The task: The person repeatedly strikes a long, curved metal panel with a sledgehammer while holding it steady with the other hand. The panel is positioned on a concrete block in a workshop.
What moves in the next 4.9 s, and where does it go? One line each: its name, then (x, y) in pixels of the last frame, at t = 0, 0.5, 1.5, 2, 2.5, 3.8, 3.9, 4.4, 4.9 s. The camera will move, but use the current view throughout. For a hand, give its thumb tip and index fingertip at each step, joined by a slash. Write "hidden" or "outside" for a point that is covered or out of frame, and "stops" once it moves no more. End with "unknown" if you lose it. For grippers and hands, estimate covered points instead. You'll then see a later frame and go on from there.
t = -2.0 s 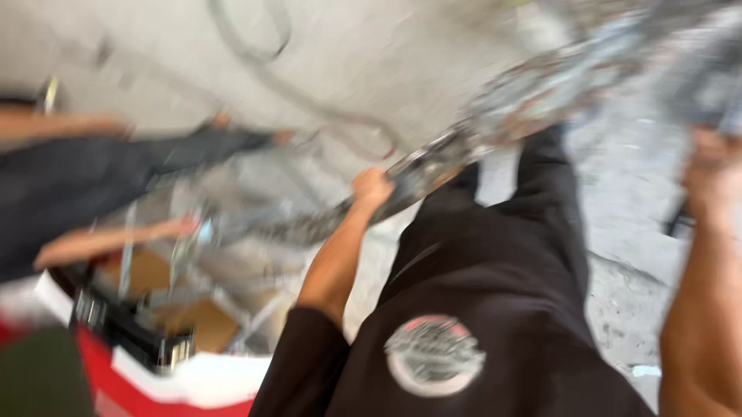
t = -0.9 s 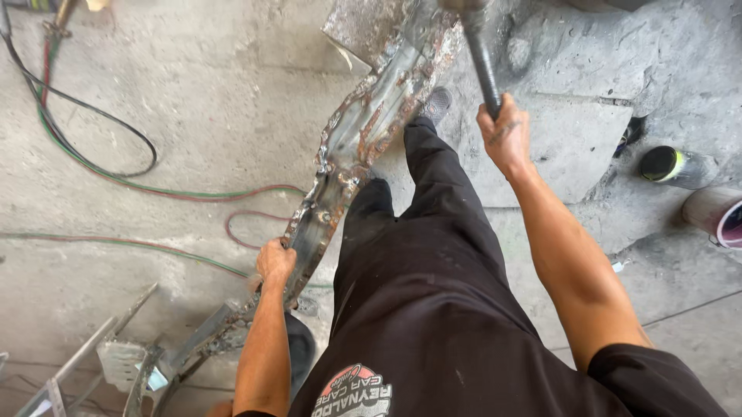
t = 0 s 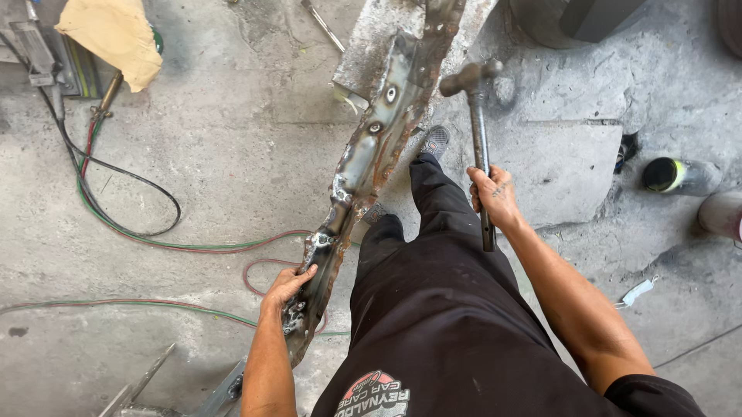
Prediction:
long curved metal panel: (365, 168) (366, 160) (379, 175) (383, 184) (380, 191) (398, 184) (399, 188) (404, 182) (412, 186)
metal-handled hammer: (479, 145) (473, 121) (532, 27) outside (581, 19) (543, 27) (517, 55) outside (517, 105)
left hand: (316, 269)/(315, 277) (322, 275)/(319, 276) (302, 304)/(294, 297) (293, 300)/(293, 298) (293, 308)/(293, 302) (300, 293)/(300, 293) (302, 290)/(301, 291) (301, 284)/(302, 283) (302, 279)/(303, 279)
right hand: (470, 168)/(475, 179) (459, 139)/(466, 146) (524, 40)/(525, 41) outside (554, 16)/(558, 16) (529, 26)/(535, 16) (529, 65)/(535, 58) outside (525, 124)/(529, 121)

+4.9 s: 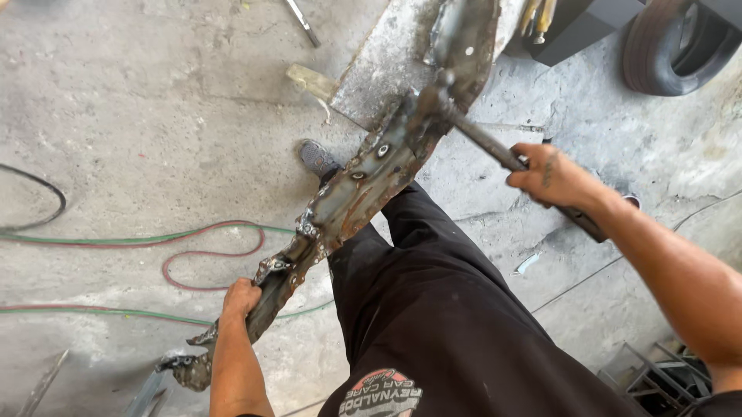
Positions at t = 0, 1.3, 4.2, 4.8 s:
long curved metal panel: (366, 183) (372, 196) (316, 224) (333, 186)
metal-handled hammer: (504, 156) (522, 128) hidden (374, 204)
left hand: (255, 288)/(253, 285) (255, 289)/(255, 285) (282, 294)/(290, 296) (255, 301)/(268, 306)
right hand: (512, 178)/(511, 171) (524, 148)/(531, 146) unknown

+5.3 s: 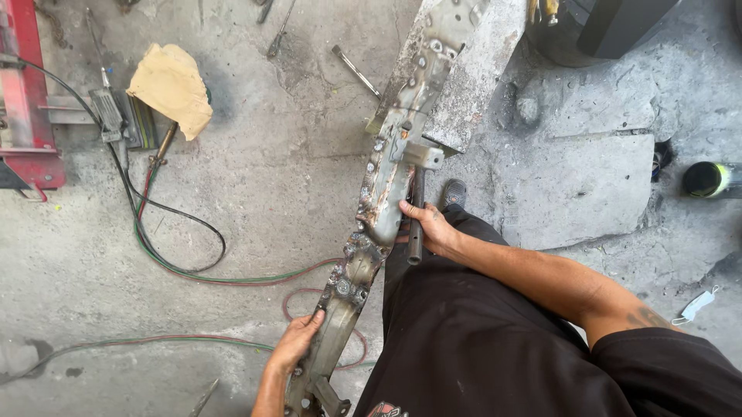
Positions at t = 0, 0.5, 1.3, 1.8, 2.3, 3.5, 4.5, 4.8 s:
long curved metal panel: (385, 203) (390, 213) (421, 249) (435, 235) (440, 211) stops
metal-handled hammer: (416, 214) (427, 225) (553, 223) (562, 217) (547, 134) (531, 130) (520, 135) (533, 131)
left hand: (320, 313)/(322, 331) (329, 312)/(328, 334) (403, 362)/(408, 378) (405, 332)/(407, 352) (401, 291)/(403, 309) stops
right hand: (402, 203)/(398, 205) (414, 230)/(418, 226) (546, 234)/(536, 240) (557, 234)/(553, 231) (545, 162)/(556, 149) (542, 160)/(547, 144) (535, 173)/(540, 170) (540, 173)/(547, 168)

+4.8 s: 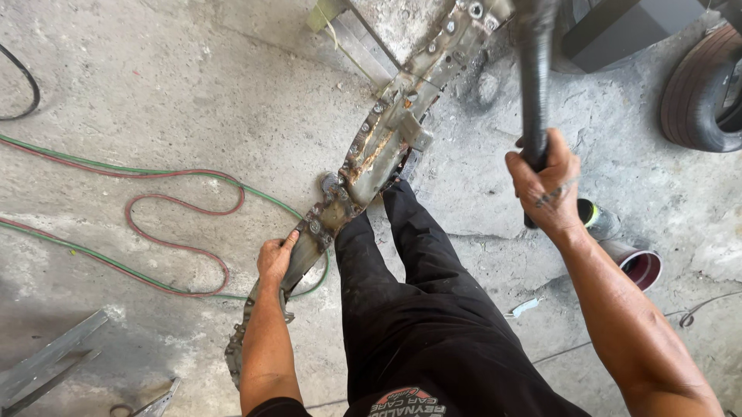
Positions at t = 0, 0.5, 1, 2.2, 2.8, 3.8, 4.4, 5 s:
long curved metal panel: (376, 156) (373, 150) (373, 151) (358, 161) (366, 166) (360, 170) (352, 169) (351, 168)
metal-handled hammer: (534, 98) (499, 95) (493, 116) (531, 99) (495, 111) (505, 140) (489, 120) (513, 117)
left hand: (298, 230)/(293, 246) (294, 225)/(285, 240) (292, 224)/(284, 240) (278, 235)/(269, 250) (278, 240)/(267, 253) (279, 250)/(272, 264) (278, 246)/(267, 265) (277, 242)/(267, 261)
right hand: (517, 154)/(526, 151) (505, 144)/(508, 139) (496, 163)/(500, 159) (518, 152)/(523, 151) (490, 161)/(492, 155) (481, 184)/(486, 185) (483, 165)/(491, 159) (504, 154)/(507, 150)

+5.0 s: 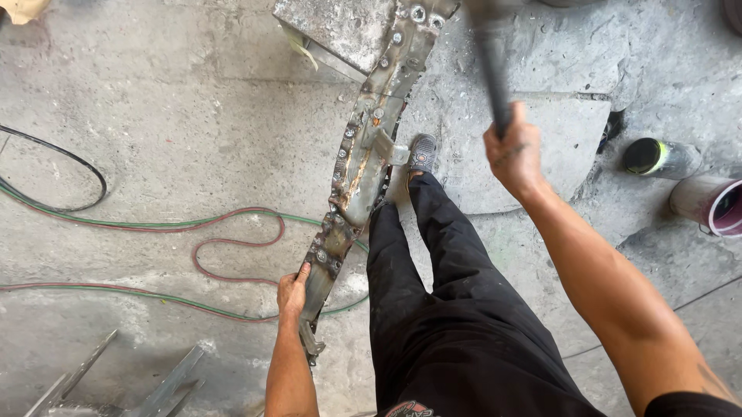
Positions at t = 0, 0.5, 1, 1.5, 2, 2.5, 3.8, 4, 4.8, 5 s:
long curved metal panel: (362, 174) (361, 176) (360, 178) (359, 179) (364, 179) (366, 179) (360, 189) (353, 187) (342, 192) (342, 189)
metal-handled hammer: (495, 81) (526, 69) (508, 68) (494, 87) (495, 109) (481, 119) (468, 128) (480, 129) (479, 142) (462, 130)
left hand: (308, 262)/(305, 281) (306, 264)/(303, 278) (304, 269)/(300, 289) (302, 268)/(299, 282) (308, 275)/(306, 288) (310, 273)/(308, 292) (297, 288)/(294, 299) (286, 288)/(283, 304) (273, 288)/(272, 304) (276, 285)/(274, 302)
right hand: (497, 123)/(500, 118) (491, 105)/(495, 108) (492, 121)/(499, 123) (506, 131)/(511, 126) (497, 156)/(505, 156) (489, 168)/(496, 166) (468, 182)/(478, 182) (467, 179)/(476, 178) (474, 187)/(487, 189) (471, 171)/(486, 177)

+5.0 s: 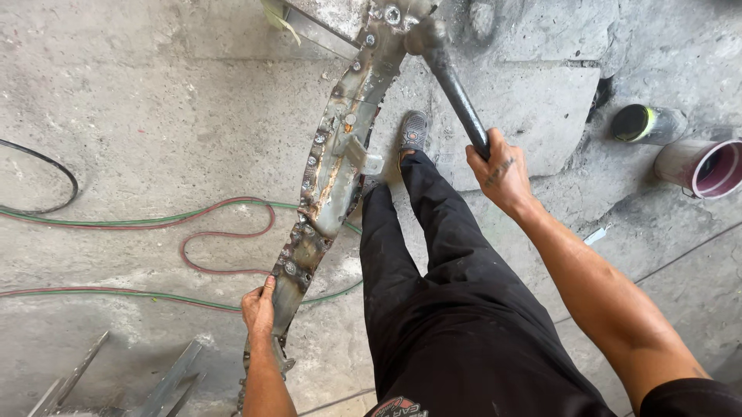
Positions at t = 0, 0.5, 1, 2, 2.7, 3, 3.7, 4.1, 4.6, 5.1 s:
metal-handled hammer: (461, 107) (591, 99) (526, 84) (480, 80) (494, 85) (530, 72) (476, 88) (467, 70) (452, 62) (449, 67)
right hand: (472, 150)/(487, 155) (524, 129)/(536, 136) (515, 129)/(534, 142) (494, 121)/(515, 123) (499, 126)/(521, 131) (488, 119)/(498, 127) (453, 116)/(463, 121) (466, 120)/(477, 128) (454, 108)/(472, 120) (454, 109)/(469, 116)

